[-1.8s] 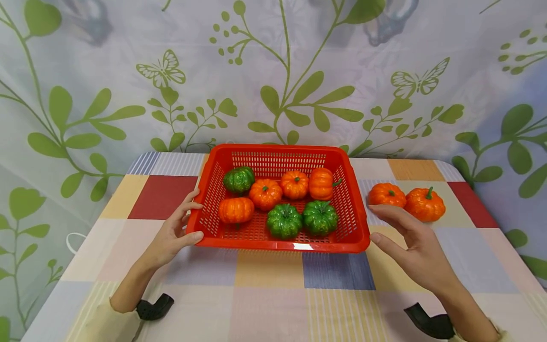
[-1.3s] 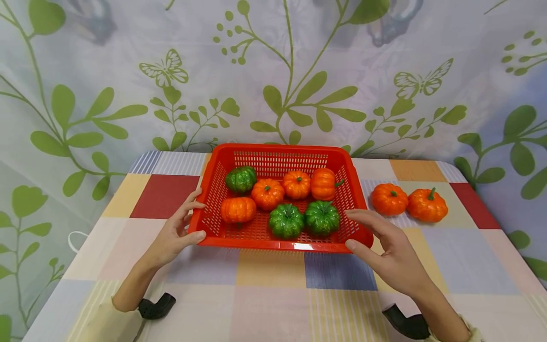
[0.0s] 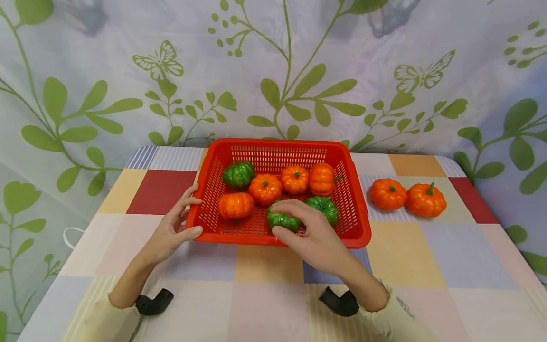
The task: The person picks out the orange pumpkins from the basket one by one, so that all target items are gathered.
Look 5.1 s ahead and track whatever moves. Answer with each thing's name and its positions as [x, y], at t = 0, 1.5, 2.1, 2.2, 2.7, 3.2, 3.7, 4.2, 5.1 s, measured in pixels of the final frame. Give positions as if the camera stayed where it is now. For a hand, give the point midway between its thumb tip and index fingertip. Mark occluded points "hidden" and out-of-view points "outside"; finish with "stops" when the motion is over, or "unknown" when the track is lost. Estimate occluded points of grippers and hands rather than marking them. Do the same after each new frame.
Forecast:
orange toy pumpkin: [236, 205] [233, 206] [232, 205] [231, 206] [230, 207] [227, 210] [229, 206] [231, 202] [233, 191]
right hand: [274, 223] [234, 206] [234, 205] [233, 206] [233, 210] [230, 210] [231, 204] [232, 199] [236, 190]

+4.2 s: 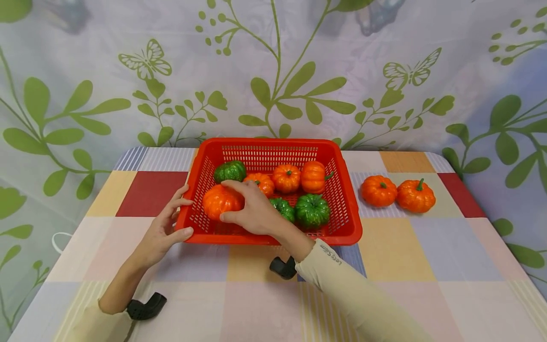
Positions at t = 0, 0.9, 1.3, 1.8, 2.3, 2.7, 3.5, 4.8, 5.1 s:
orange toy pumpkin: [222, 202] [224, 192] [227, 189] [236, 184] [244, 200] [261, 207] [299, 219] [337, 227] [355, 228]
right hand: [223, 200] [226, 190] [225, 185] [239, 180] [248, 193] [268, 202] [308, 218] [348, 234] [368, 237]

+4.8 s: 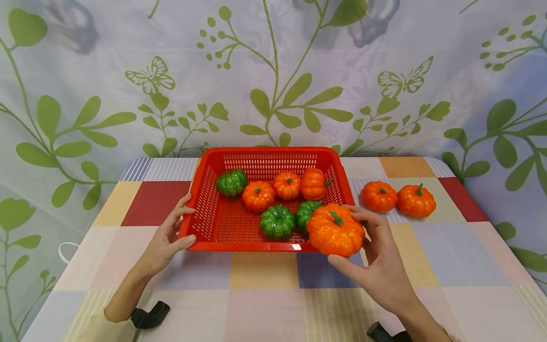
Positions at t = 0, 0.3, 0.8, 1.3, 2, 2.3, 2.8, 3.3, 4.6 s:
orange toy pumpkin: [336, 231] [353, 232] [391, 236] [399, 228] [396, 231] stops
right hand: [346, 238] [367, 241] [399, 239] [408, 228] [406, 231] [402, 234] [401, 233] [400, 231] [404, 228]

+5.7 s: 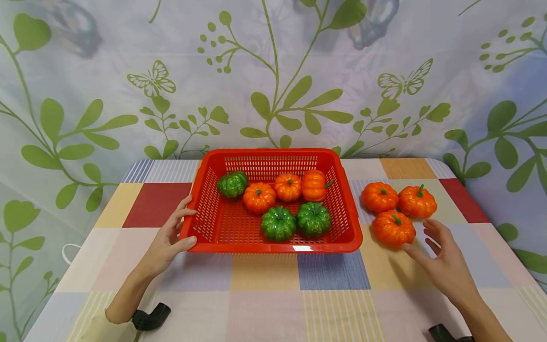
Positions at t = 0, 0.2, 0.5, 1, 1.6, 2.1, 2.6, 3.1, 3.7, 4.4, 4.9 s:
right hand: [420, 231] [426, 227] [416, 226] [388, 225] [348, 213] [307, 202] [280, 200] [267, 196] [271, 193] [256, 184] [255, 190]

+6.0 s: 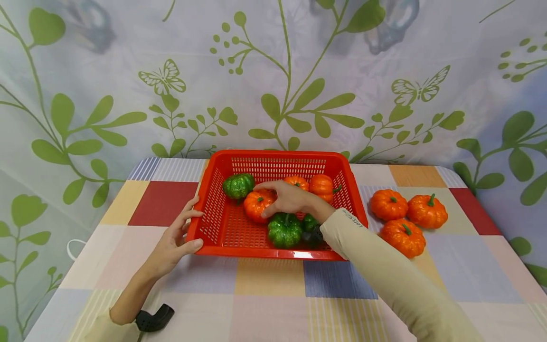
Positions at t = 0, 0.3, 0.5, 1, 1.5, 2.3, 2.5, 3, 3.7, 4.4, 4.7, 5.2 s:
orange toy pumpkin: [261, 205] [260, 203] [262, 200] [265, 193] [270, 195] [286, 217] [290, 222] [306, 228] [345, 233] [408, 240] [432, 238] [457, 237]
right hand: [260, 203] [260, 200] [260, 197] [261, 188] [266, 191] [281, 214] [286, 219] [302, 225] [344, 229] [412, 235] [435, 234] [459, 227]

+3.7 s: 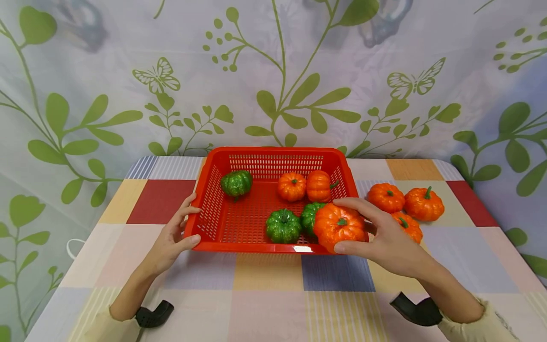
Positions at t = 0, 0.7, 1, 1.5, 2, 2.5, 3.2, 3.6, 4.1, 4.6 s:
orange toy pumpkin: [340, 227] [403, 233] [428, 231] [453, 229] [455, 231] [448, 236] [439, 237] stops
right hand: [339, 224] [407, 229] [430, 227] [454, 220] [462, 220] [454, 228] [445, 230] stops

